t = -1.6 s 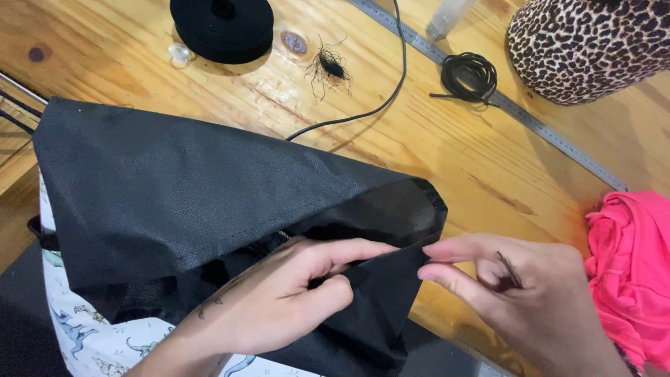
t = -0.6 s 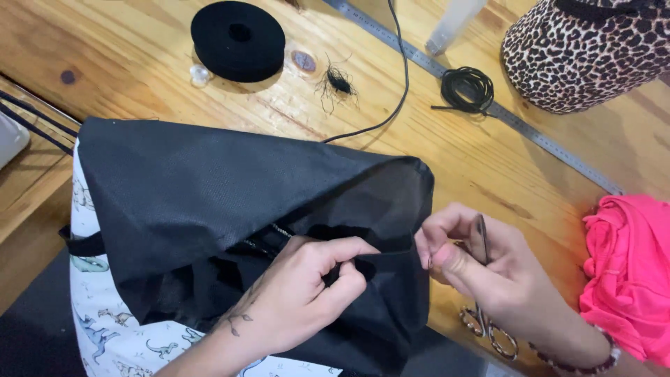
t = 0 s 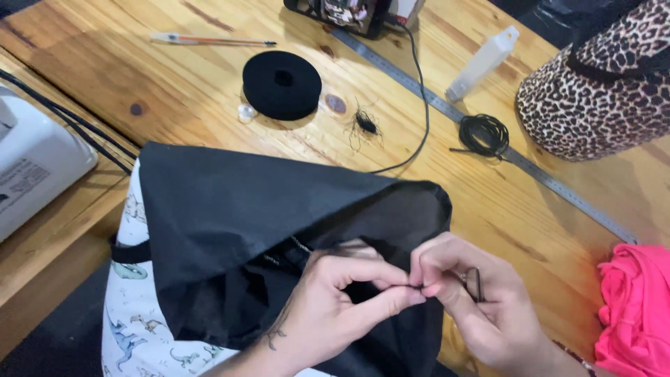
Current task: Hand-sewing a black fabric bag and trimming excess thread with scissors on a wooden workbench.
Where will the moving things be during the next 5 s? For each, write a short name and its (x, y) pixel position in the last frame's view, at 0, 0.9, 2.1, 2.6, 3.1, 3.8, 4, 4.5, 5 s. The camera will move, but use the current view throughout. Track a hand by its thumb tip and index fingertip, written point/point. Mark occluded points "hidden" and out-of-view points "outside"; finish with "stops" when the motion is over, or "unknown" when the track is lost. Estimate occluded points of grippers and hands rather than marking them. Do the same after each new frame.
black fabric bag with dinosaur print: (272, 257) (273, 262) (263, 266) (266, 269) (268, 275) (268, 275) (272, 273) (275, 271) (266, 268)
small metal scissors: (476, 291) (514, 163) (464, 313) (458, 286) (474, 268) (496, 244) (502, 237) (511, 242) (511, 277)
left hand: (421, 296)/(416, 291) (400, 293)/(400, 289) (393, 293)/(396, 283) (372, 314)/(399, 297) (379, 314)/(370, 310) (381, 350)/(382, 325) (370, 352)/(320, 355) (324, 296)/(283, 330) (394, 357)/(379, 268)
right hand: (438, 278)/(431, 293) (457, 158)/(459, 162) (441, 264)/(424, 242) (416, 292)/(415, 287) (424, 281)/(415, 276) (430, 251)/(440, 256) (450, 234)/(458, 240) (457, 236)/(466, 244) (447, 286)/(434, 273)

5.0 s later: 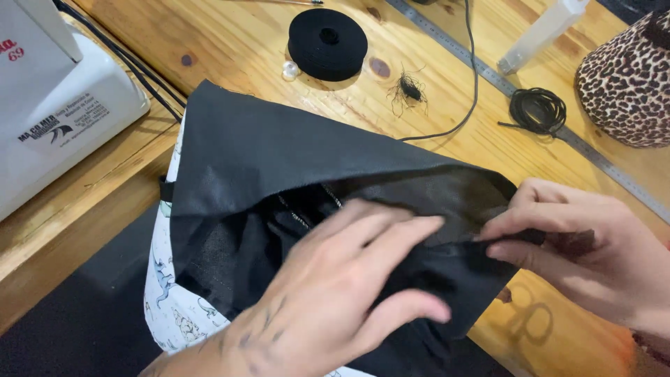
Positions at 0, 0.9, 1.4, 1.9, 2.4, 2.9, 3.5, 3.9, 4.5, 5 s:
black fabric bag with dinosaur print: (309, 215) (313, 223) (305, 219) (302, 219) (313, 213) (315, 225) (304, 199) (297, 213) (312, 201) (316, 202)
small metal scissors: (571, 246) (555, 248) (545, 250) (549, 241) (542, 228) (561, 227) (552, 237) (527, 224) (524, 302) (458, 301)
left hand: (444, 304)/(430, 219) (431, 244)/(419, 267) (404, 250)/(412, 235) (331, 297)/(352, 281) (322, 241)/(316, 232) (329, 173)/(338, 169) (401, 250)/(375, 238) (375, 247)/(386, 254) (363, 255)/(371, 262) (370, 259)/(369, 267)
right hand: (494, 253)/(481, 238) (472, 258)/(458, 223) (461, 242)/(454, 239) (497, 212)/(498, 217) (492, 198)/(490, 201) (520, 181)/(514, 193) (508, 189)/(504, 208) (469, 198)/(467, 206) (463, 305)/(446, 267) (425, 309)/(438, 322)

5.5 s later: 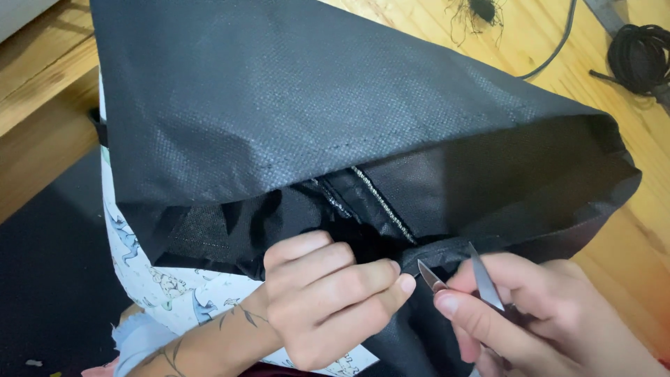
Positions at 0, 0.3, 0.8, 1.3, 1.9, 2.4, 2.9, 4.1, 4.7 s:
small metal scissors: (490, 309) (484, 311) (497, 299) (554, 301) (550, 323) (525, 318) (515, 322) stops
left hand: (404, 282)/(399, 285) (392, 283)/(402, 280) (401, 297)/(406, 295) (403, 283)/(390, 298) (383, 280)/(411, 277) (409, 275)/(408, 286) (416, 280)/(405, 293) (411, 287)/(399, 300) (411, 285)/(398, 298)
right hand: (444, 305)/(463, 336) (432, 301)/(449, 324) (448, 286)/(475, 310) (563, 290)/(543, 296) (516, 309)/(489, 229) (487, 312)/(489, 302) (466, 309)/(463, 312) (459, 319)/(465, 325) (464, 319)/(468, 315)

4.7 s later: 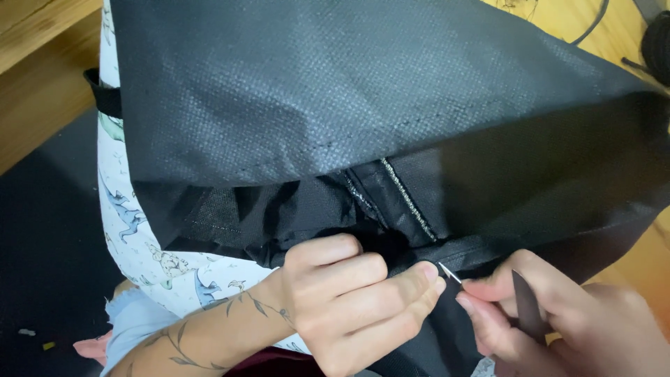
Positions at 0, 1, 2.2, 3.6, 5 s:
black fabric bag with dinosaur print: (351, 176) (336, 180) (321, 173) (326, 182) (330, 165)
small metal scissors: (529, 319) outside (645, 250) outside outside
left hand: (441, 279)/(423, 291) (469, 318)/(461, 313) outside/(377, 267) (291, 179)/(257, 244) outside/(414, 287)
right hand: (475, 311)/(480, 307) (568, 251)/(584, 209) (578, 218)/(575, 228) (625, 219)/(615, 232) (600, 303)/(591, 297)

